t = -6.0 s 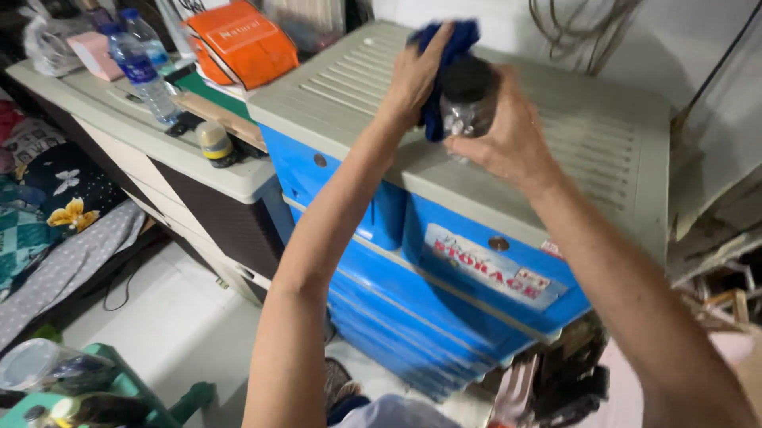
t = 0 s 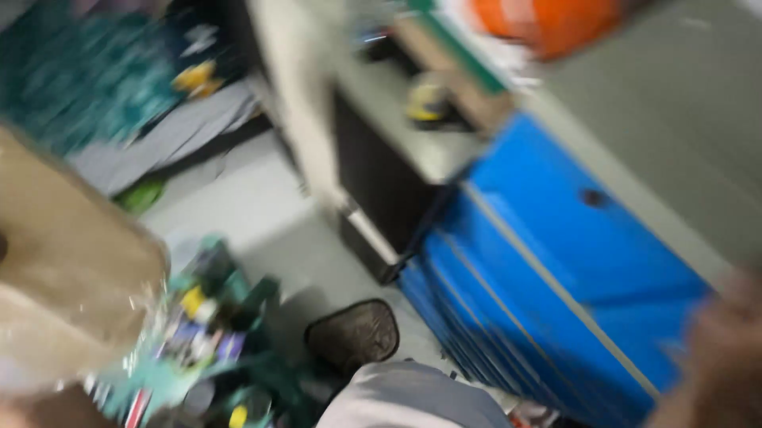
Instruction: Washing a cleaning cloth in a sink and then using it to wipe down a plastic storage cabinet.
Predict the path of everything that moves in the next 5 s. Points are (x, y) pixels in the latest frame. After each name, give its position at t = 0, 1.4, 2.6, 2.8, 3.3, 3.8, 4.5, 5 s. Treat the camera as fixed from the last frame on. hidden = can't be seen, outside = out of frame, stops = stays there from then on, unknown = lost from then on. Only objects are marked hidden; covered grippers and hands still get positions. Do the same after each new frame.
cream case wrapped in clear plastic: (69, 267) hidden outside outside outside outside outside outside

